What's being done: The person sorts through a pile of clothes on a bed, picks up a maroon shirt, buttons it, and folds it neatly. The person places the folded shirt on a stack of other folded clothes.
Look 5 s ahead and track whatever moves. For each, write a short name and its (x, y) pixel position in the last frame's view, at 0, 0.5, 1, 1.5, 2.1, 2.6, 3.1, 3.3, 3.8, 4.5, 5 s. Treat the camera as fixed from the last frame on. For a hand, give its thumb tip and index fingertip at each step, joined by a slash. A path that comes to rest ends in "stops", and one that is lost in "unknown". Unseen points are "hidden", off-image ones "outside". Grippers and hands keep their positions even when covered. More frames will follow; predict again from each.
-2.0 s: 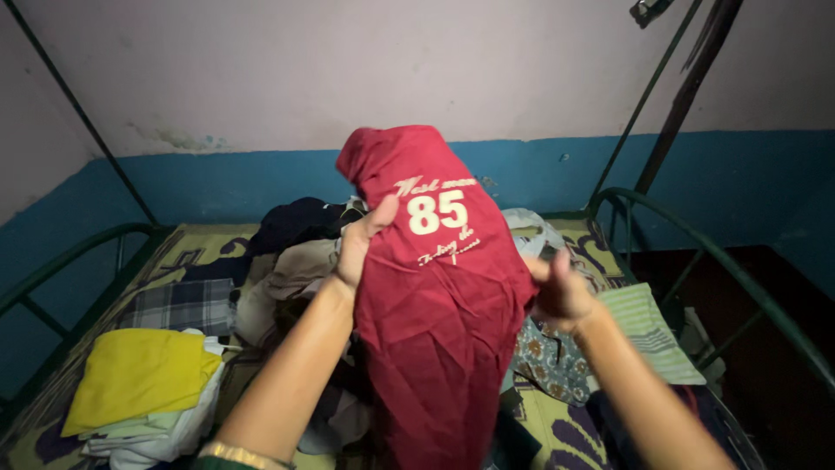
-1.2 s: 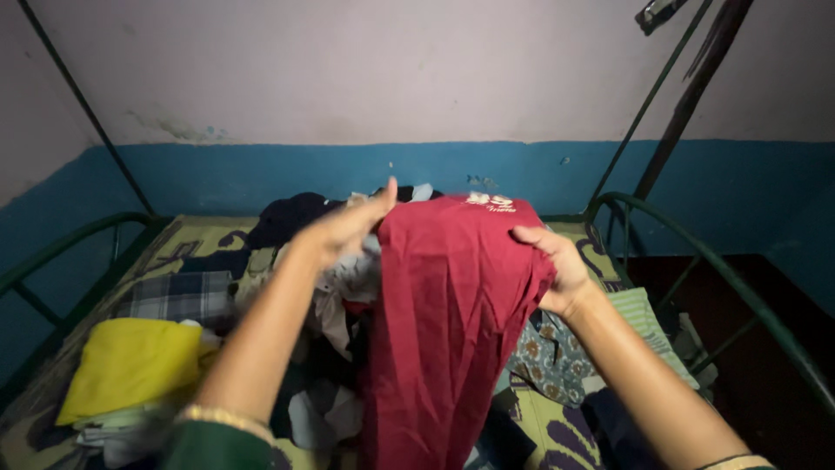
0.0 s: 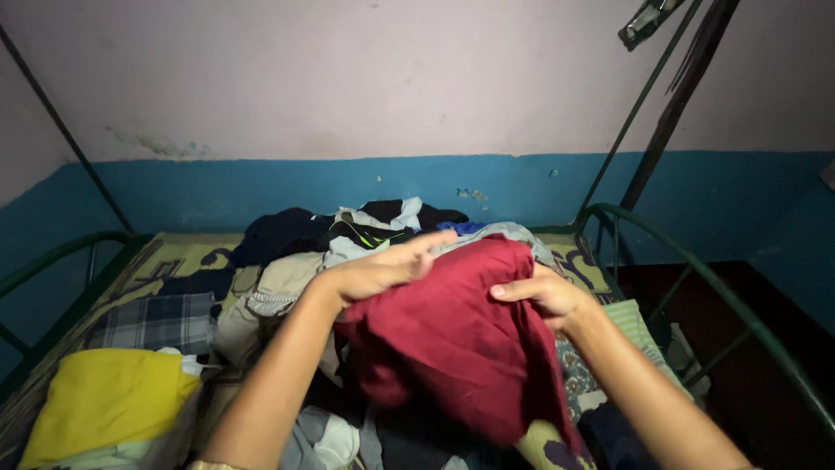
maroon shirt: (457, 333) (478, 282) (436, 272) (473, 313) (449, 299) (451, 309) (468, 337) (472, 311) (420, 286) (439, 248) (419, 302)
left hand: (428, 262)/(455, 228) (438, 214)/(435, 200) (405, 188)/(393, 201) (443, 262)/(455, 237) (443, 258)/(429, 235) (428, 219)/(425, 202) (440, 287)/(451, 260) (417, 264)/(427, 257) (379, 262)/(391, 242) (420, 268)/(413, 238) (405, 257)/(402, 227)
right hand: (495, 289)/(473, 266) (570, 238)/(502, 217) (520, 323)/(492, 265) (594, 269)/(491, 231) (516, 242)/(472, 241) (476, 250)/(456, 233) (437, 247)/(434, 239) (445, 216)/(454, 201) (484, 263)/(483, 252) (469, 215)/(467, 196) (477, 231)/(451, 230)

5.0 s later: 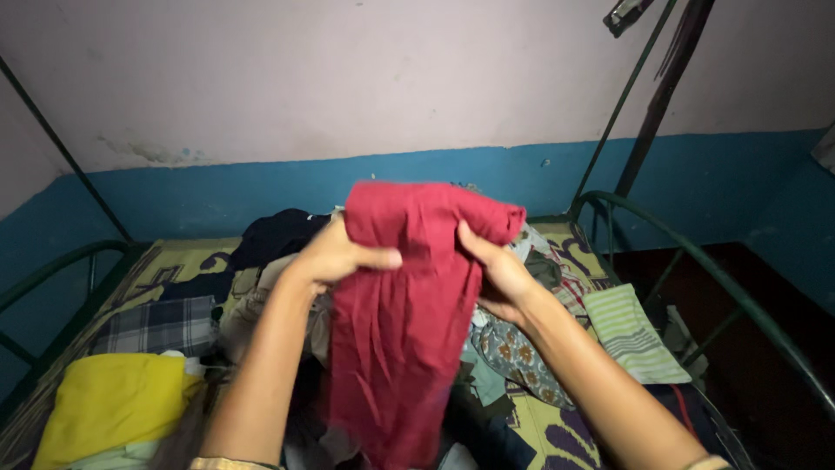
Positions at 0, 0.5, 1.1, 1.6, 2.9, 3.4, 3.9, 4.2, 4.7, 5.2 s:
maroon shirt: (411, 300) (345, 272) (394, 215) (413, 239) (468, 244) (465, 257) (469, 265) (479, 249) (430, 237) (421, 257)
left hand: (394, 257)/(391, 227) (346, 286)/(385, 263) (306, 231)/(341, 203) (347, 257)/(385, 232) (429, 242)/(428, 228) (512, 263)/(462, 212) (532, 268)/(505, 224) (439, 228)/(427, 217) (393, 197)/(388, 203) (369, 188)/(354, 228)
right hand: (464, 227)/(439, 227) (356, 298)/(340, 273) (477, 176)/(423, 177) (447, 196)/(437, 208) (532, 259)/(471, 235) (492, 263)/(443, 214) (468, 271)/(461, 241) (469, 242)/(465, 222) (466, 172)/(477, 171) (487, 159)/(492, 170)

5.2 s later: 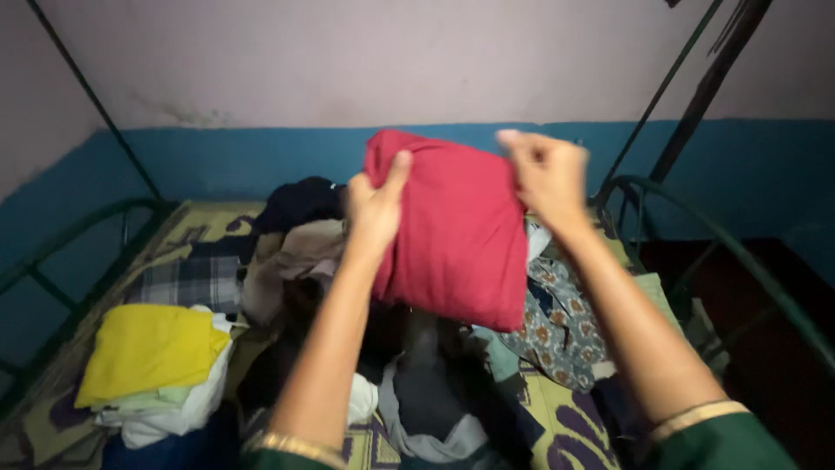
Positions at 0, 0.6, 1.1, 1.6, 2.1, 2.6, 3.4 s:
maroon shirt: (450, 231) (438, 260) (445, 216) (421, 240) (414, 241) (385, 284) (334, 288)
left hand: (403, 155)/(384, 196) (425, 182)/(406, 215) (361, 154)/(365, 202) (388, 210)/(334, 196) (295, 221)/(302, 230) (297, 269)/(340, 256) (249, 312)/(272, 291)
right hand: (531, 133)/(533, 146) (490, 184)/(500, 182) (542, 230)/(483, 224) (441, 255)/(455, 205) (440, 252)/(462, 203) (420, 287)/(419, 235) (357, 310)/(365, 271)

